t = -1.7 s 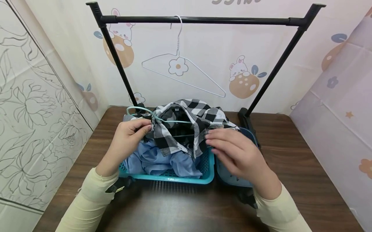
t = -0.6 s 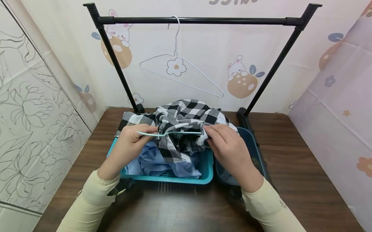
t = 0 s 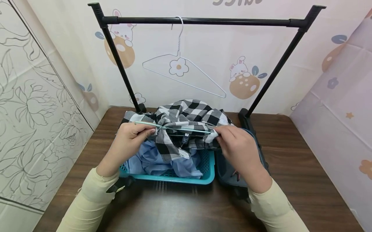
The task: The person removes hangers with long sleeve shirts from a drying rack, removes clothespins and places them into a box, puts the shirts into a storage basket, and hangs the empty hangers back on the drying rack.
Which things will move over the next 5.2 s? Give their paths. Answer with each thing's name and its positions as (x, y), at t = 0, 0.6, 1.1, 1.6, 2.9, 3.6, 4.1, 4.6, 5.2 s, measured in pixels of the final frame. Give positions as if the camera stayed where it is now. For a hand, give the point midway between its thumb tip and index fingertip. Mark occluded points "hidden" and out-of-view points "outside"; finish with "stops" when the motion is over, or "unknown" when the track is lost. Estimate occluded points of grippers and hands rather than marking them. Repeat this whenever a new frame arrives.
mint green wire hanger: (177, 130) (176, 125) (175, 120) (174, 120) (172, 117) (172, 114) (173, 108) (175, 117) (174, 119)
left hand: (160, 131) (154, 127) (149, 122) (148, 123) (145, 119) (146, 118) (146, 117) (149, 119) (149, 120)
right hand: (222, 133) (234, 132) (236, 131) (236, 133) (237, 131) (238, 128) (226, 134) (211, 145) (208, 153)

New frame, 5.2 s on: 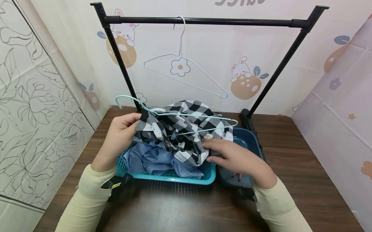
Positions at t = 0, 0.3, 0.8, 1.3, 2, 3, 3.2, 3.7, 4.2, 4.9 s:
mint green wire hanger: (176, 119) (175, 120) (176, 124) (178, 129) (181, 129) (188, 125) (190, 124) (195, 121) (204, 119) (211, 116)
left hand: (151, 120) (150, 120) (154, 123) (155, 125) (157, 126) (155, 125) (154, 125) (152, 126) (150, 125) (148, 124)
right hand: (209, 154) (223, 145) (232, 131) (223, 136) (230, 133) (242, 127) (246, 125) (254, 122) (263, 120) (272, 118)

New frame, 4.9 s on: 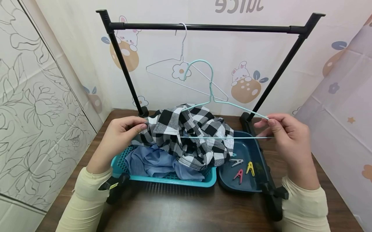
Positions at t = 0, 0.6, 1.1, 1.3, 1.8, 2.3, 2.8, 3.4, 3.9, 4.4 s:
mint green wire hanger: (213, 118) (220, 116) (233, 113) (241, 111) (253, 109) (267, 95) (273, 90) (280, 86) (285, 85) (286, 84)
left hand: (151, 126) (149, 125) (144, 122) (141, 119) (139, 119) (144, 122) (152, 129) (158, 138) (152, 143) (145, 142)
right hand: (272, 120) (280, 118) (293, 117) (300, 117) (313, 116) (327, 112) (336, 111) (344, 111) (346, 110) (347, 109)

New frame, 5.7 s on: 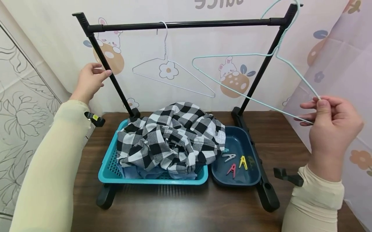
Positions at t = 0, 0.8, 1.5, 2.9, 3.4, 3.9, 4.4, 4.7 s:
mint green wire hanger: (267, 78) (267, 79) (257, 75) (220, 65) (216, 71) (214, 71) (210, 70) (208, 71)
left hand: (109, 66) (118, 67) (120, 69) (120, 72) stops
right hand: (326, 97) (326, 98) (316, 87) (272, 68) (263, 76) (260, 80) (263, 80) (264, 81)

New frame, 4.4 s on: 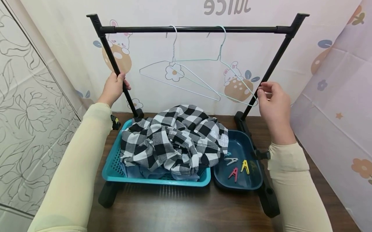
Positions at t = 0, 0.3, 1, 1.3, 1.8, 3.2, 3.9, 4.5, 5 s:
left hand: (129, 74) (129, 74) (129, 75) (129, 75) (129, 76) (132, 112) (147, 137) (150, 146) (149, 145)
right hand: (268, 85) (269, 86) (263, 104) (254, 111) (249, 115) (249, 118) (234, 126) (219, 145) (213, 148)

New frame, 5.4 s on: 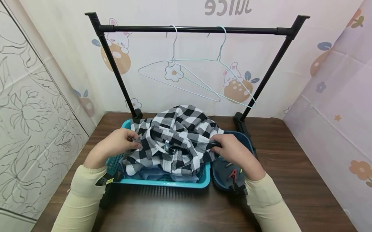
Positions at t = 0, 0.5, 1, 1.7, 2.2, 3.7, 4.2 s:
black and white checkered shirt: (174, 140) (172, 134) (172, 138) (171, 136) (167, 139) (162, 142) (162, 142)
left hand: (144, 146) (135, 126) (151, 130) (161, 146) (154, 157) (155, 120) (154, 120)
right hand: (216, 148) (219, 130) (197, 139) (173, 152) (175, 164) (192, 116) (195, 120)

